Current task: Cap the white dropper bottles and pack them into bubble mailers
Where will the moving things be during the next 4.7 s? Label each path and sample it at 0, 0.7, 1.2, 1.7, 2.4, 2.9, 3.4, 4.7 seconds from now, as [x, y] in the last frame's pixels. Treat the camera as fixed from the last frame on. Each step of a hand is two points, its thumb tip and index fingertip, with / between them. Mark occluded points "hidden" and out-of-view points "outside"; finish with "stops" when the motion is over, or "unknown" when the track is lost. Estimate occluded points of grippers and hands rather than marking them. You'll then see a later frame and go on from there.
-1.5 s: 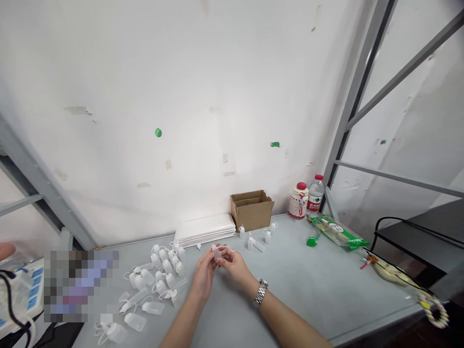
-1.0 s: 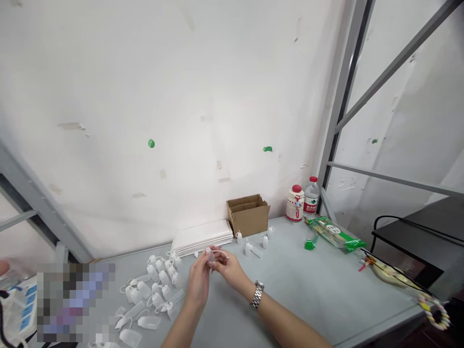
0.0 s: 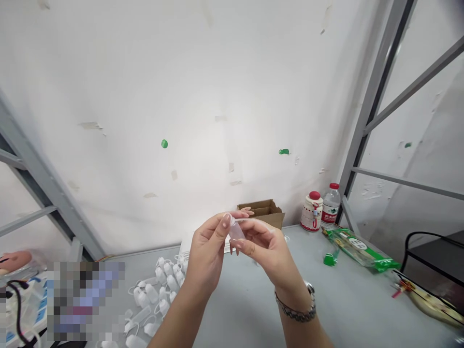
translucent white dropper bottle: [236, 231] [229, 270] [228, 268] [232, 244] [222, 245] [234, 236] [232, 241] [230, 245]
left hand: [228, 215]/[243, 218] [227, 255]/[233, 254] [227, 256]/[233, 255] [226, 234]/[238, 245] [221, 237]/[230, 234] [210, 237]/[211, 238] [205, 259]/[206, 258] [210, 259]/[209, 256]
right hand: [232, 243]/[231, 237] [231, 274]/[231, 280] [232, 270]/[231, 281] [230, 254]/[222, 234] [221, 258]/[217, 252] [232, 240]/[230, 246] [232, 246]/[227, 250] [228, 249]/[226, 251]

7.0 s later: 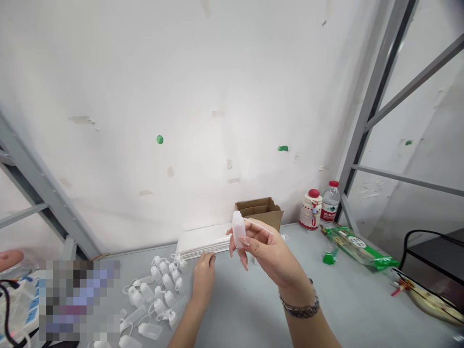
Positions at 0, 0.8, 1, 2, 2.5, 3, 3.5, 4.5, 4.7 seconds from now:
translucent white dropper bottle: [239, 230] [231, 242] [230, 240] [231, 236] [227, 239] [223, 269] stops
right hand: [239, 237]/[231, 237] [232, 251]/[223, 247] [231, 252]/[223, 248] [232, 244]/[225, 246] [228, 245]/[224, 246] [218, 274]/[227, 273] [223, 274]/[225, 273] [227, 266]/[222, 280] [227, 266]/[224, 278]

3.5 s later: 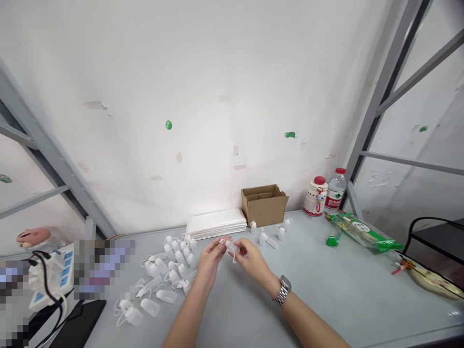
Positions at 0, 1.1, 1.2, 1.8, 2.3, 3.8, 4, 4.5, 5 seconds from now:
translucent white dropper bottle: [231, 248] [233, 249] [233, 249] [234, 249] [235, 254] [227, 207] [227, 208] [223, 209] [228, 231]
small white nozzle cap: [222, 242] [224, 243] [223, 244] [224, 243] [228, 243] [212, 203] [213, 204] [209, 205] [218, 225]
left hand: [225, 241]/[226, 238] [227, 242]/[230, 238] [227, 242]/[230, 237] [226, 242]/[228, 238] [233, 242]/[234, 240] [216, 199]/[218, 197] [214, 203]/[218, 203] [211, 203]/[216, 202] [222, 223]/[226, 225]
right hand: [231, 252]/[232, 251] [235, 244]/[230, 256] [235, 243]/[232, 255] [230, 249]/[232, 253] [233, 244]/[232, 257] [235, 199]/[227, 205] [229, 212]/[227, 208] [226, 206]/[224, 220] [229, 227]/[227, 242]

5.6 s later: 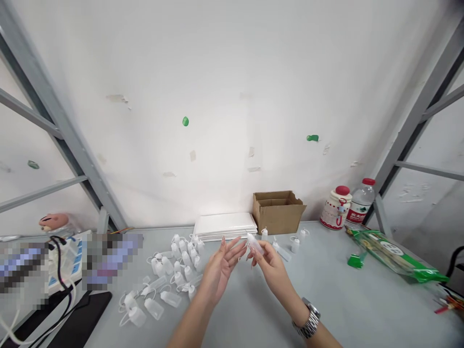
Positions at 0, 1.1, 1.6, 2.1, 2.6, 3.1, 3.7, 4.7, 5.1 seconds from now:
translucent white dropper bottle: [254, 246] [261, 229] [259, 232] [260, 232] [255, 232] [253, 235] [256, 235] [255, 234] [249, 237]
small white nozzle cap: [249, 237] [245, 221] [243, 226] [245, 225] [241, 225] [238, 227] [241, 227] [239, 225] [235, 228]
left hand: [227, 239]/[240, 237] [227, 211]/[227, 209] [227, 213]/[228, 212] [229, 215]/[228, 214] [225, 213]/[222, 211] [222, 218]/[220, 210] [223, 216]/[221, 211] [224, 213]/[227, 210] [227, 217]/[226, 212]
right hand: [252, 248]/[249, 248] [260, 242]/[254, 232] [259, 246]/[251, 234] [259, 245]/[252, 235] [250, 241]/[247, 237] [252, 246]/[248, 237] [254, 246]/[250, 239] [254, 243]/[247, 235] [248, 245]/[241, 239]

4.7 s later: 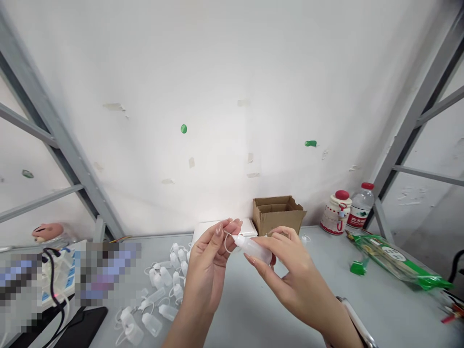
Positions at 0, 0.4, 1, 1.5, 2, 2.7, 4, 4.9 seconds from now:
translucent white dropper bottle: [255, 250] [250, 254] [245, 251] [251, 272] [241, 265] [237, 259] stops
small white nozzle cap: [239, 241] [235, 244] [233, 241] [250, 267] [240, 259] [237, 254] stops
white bubble mailer: [223, 227] [223, 227] [223, 227] [223, 227] [223, 227] [223, 227] [254, 345] outside
translucent white dropper bottle: hidden hidden hidden [275, 256] [275, 256] [275, 256] [275, 256] [262, 250]
left hand: [223, 225]/[226, 221] [226, 230]/[226, 224] [226, 228]/[233, 231] [248, 257]/[251, 253] [230, 270]/[231, 259] [228, 272]/[226, 260] [230, 269]/[232, 259] [251, 292]/[247, 278]
right hand: [255, 257]/[247, 248] [248, 259]/[241, 253] [244, 256]/[248, 273] [248, 275]/[248, 270] [240, 263]/[239, 261] [236, 239]/[234, 230] [268, 325]/[273, 340] [259, 258]/[260, 255]

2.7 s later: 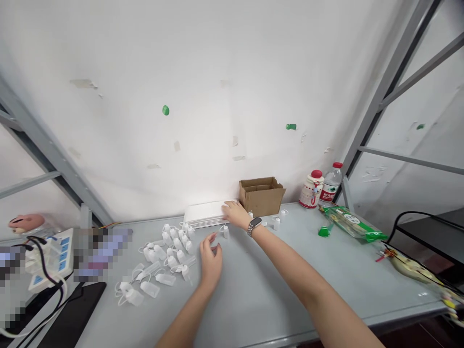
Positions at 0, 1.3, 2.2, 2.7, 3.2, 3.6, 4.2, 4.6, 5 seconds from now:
white bubble mailer: [210, 211] [237, 288] [238, 304] [241, 302] [240, 303] [230, 305] [232, 306] [239, 302] [240, 302]
translucent white dropper bottle: [258, 227] [258, 227] [246, 222] [234, 242] [237, 237] [236, 243] [239, 242] [237, 240] [235, 244]
left hand: [217, 243]/[215, 234] [217, 238]/[220, 231] [236, 255]/[233, 246] [235, 254]/[232, 245] [223, 239]/[229, 249] [225, 241]/[231, 252] [225, 240]/[232, 242] [218, 237]/[228, 239] [217, 237]/[228, 245]
right hand: [225, 217]/[223, 209] [249, 276]/[253, 287] [243, 228]/[245, 226] [230, 248]/[234, 243] [235, 242]/[236, 234] [234, 249]/[237, 241] [235, 247]/[236, 242] [233, 244]/[235, 243] [232, 246]/[232, 246]

